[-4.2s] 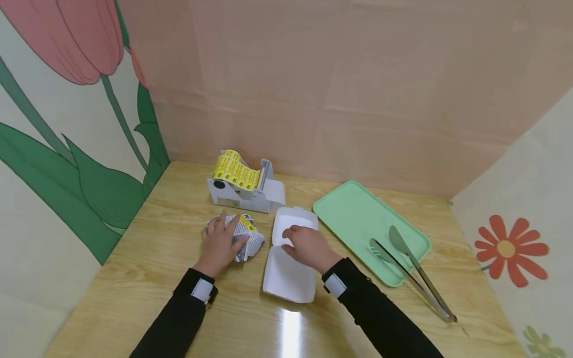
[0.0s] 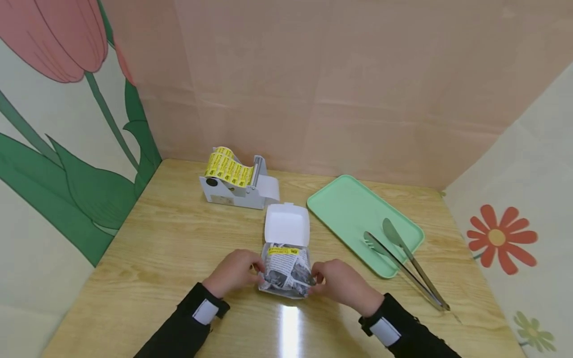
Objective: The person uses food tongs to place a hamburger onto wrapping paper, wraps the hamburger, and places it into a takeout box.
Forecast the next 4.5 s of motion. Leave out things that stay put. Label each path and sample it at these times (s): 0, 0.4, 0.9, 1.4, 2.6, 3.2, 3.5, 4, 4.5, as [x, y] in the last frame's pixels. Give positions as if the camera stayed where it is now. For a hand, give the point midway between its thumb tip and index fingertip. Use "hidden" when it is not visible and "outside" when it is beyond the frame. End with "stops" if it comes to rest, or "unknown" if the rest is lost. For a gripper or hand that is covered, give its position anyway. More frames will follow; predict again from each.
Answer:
hamburger wrapped in newsprint-pattern paper: [286, 270] [285, 268] [285, 267] [286, 255] [290, 260] [289, 260] [289, 257] stops
left hand: [280, 279] [281, 280] [281, 278] [285, 268] [287, 230] [284, 228] [281, 227] [279, 229] [279, 232]
right hand: [324, 285] [317, 289] [313, 286] [314, 273] [324, 231] [325, 231] stops

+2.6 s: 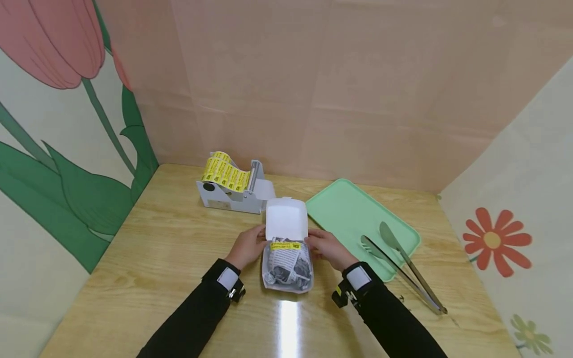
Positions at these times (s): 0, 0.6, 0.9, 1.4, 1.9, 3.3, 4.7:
left hand: [284, 233] [281, 232] [278, 231] [276, 232] [276, 236] [286, 233] [284, 245]
right hand: [321, 234] [322, 235] [323, 234] [324, 235] [325, 238] [321, 234] [320, 248]

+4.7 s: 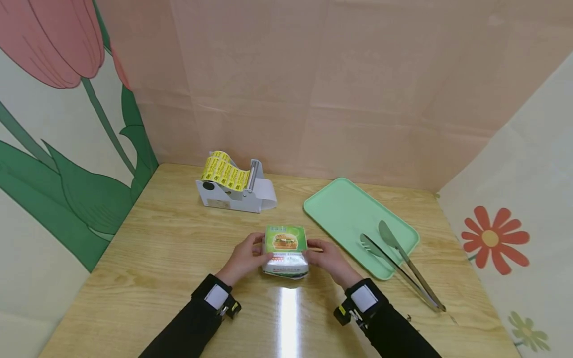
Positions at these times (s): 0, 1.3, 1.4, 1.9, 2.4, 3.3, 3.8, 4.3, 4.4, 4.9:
left hand: [283, 244] [286, 255] stops
right hand: [319, 247] [315, 256] [314, 255] [314, 247] [314, 247] [315, 248] [317, 251] [309, 254] stops

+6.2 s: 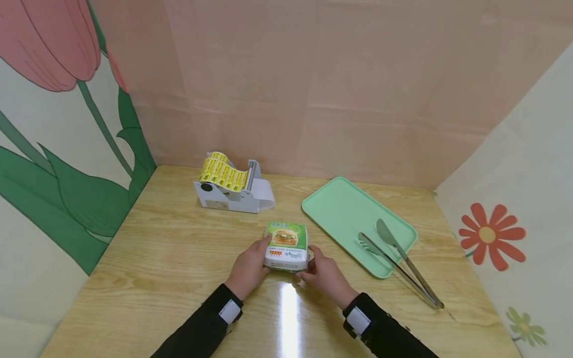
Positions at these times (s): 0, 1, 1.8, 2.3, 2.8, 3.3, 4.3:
left hand: [285, 252] [288, 242] [289, 236] [287, 235] [287, 235] [285, 231] [282, 229]
right hand: [318, 261] [319, 244] [319, 237] [319, 237] [321, 237] [320, 239] [323, 235]

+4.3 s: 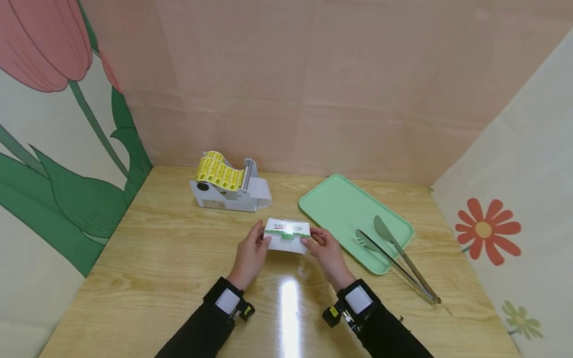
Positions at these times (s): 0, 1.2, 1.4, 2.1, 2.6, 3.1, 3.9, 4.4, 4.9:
right hand: [320, 233] [319, 231] [316, 228] [309, 228] [309, 230] [311, 229] [315, 238] stops

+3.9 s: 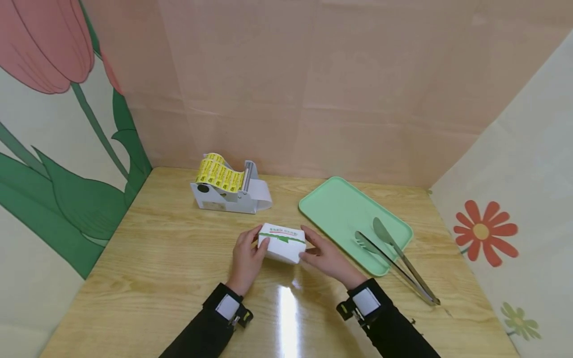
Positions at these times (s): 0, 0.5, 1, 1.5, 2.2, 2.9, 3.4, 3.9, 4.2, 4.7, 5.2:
left hand: [280, 232] [278, 231] [279, 232] [282, 236] [287, 234] [290, 232] [296, 231] [296, 231] [298, 233] [300, 242] [298, 243]

